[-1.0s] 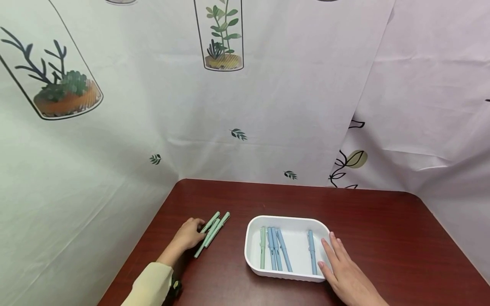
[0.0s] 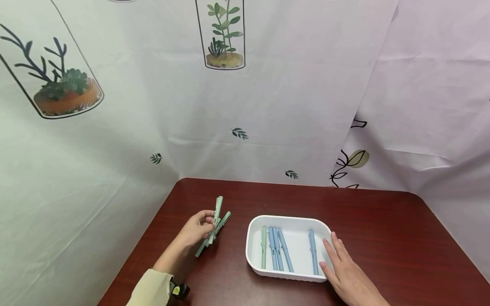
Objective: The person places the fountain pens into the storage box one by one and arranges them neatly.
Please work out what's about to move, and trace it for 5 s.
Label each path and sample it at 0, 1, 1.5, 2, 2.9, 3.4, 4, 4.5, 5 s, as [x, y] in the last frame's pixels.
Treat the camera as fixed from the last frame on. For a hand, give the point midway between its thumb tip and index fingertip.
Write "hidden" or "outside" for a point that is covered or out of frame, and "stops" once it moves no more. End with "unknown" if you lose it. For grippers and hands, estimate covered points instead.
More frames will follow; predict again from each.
green fountain pen: [215, 220] [254, 222] [264, 223] [272, 225] [286, 233] [291, 235] [299, 244] [302, 249] [304, 250]
left hand: [210, 223] [251, 225] [262, 224] [270, 226] [285, 236] [291, 238] [299, 247] [302, 252] [305, 255]

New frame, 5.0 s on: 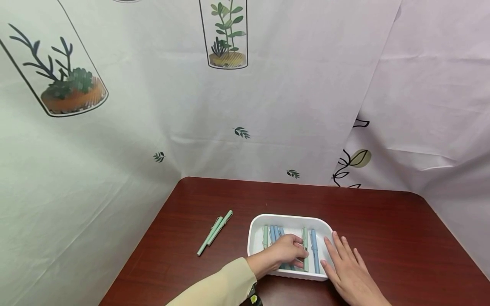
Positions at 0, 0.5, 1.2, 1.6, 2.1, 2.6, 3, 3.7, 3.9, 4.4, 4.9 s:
left hand: [306, 254] [308, 255] [309, 258] [307, 259] [303, 258] [285, 247] [269, 238] [250, 236] [245, 235] [234, 234] [222, 231]

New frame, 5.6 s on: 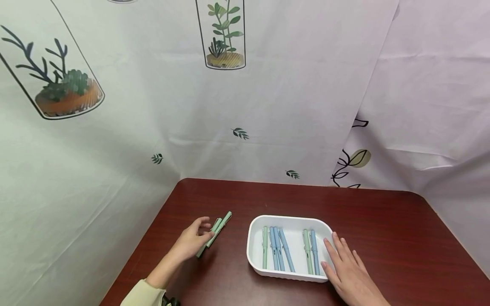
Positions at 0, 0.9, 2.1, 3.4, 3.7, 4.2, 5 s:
green fountain pen: [209, 237] [209, 237] [207, 235] [216, 232] [224, 230] [237, 233] [257, 237]
left hand: [207, 228] [201, 232] [204, 236] [216, 232] [225, 229] [237, 237] [257, 242]

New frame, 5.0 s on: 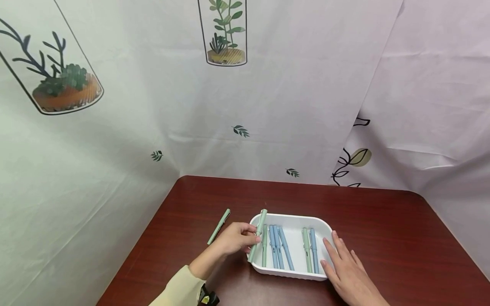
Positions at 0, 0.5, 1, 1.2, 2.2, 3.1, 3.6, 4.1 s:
green fountain pen: [257, 235] [264, 234] [271, 235] [273, 235] [284, 238] [292, 245] [295, 247] [299, 249]
left hand: [257, 240] [265, 240] [272, 241] [274, 242] [285, 245] [293, 254] [296, 257] [300, 260]

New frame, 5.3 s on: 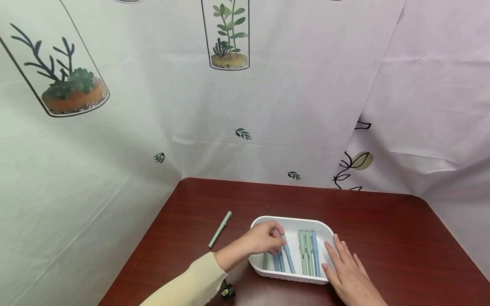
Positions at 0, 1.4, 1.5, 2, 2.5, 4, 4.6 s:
left hand: [283, 245] [226, 226] [225, 225] [218, 225] [217, 227] [216, 232] [214, 234]

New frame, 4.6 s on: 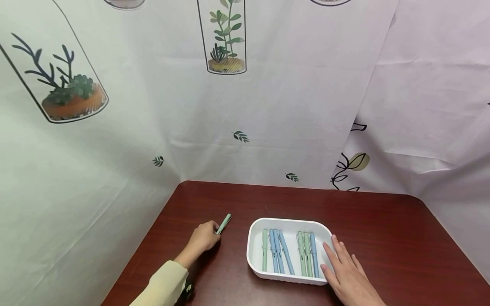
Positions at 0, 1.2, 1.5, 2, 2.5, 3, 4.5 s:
green fountain pen: [219, 230] [236, 228] [242, 229] [252, 232] [267, 234] [278, 235] [293, 250]
left hand: [214, 236] [232, 233] [238, 234] [250, 237] [266, 240] [277, 239] [292, 251]

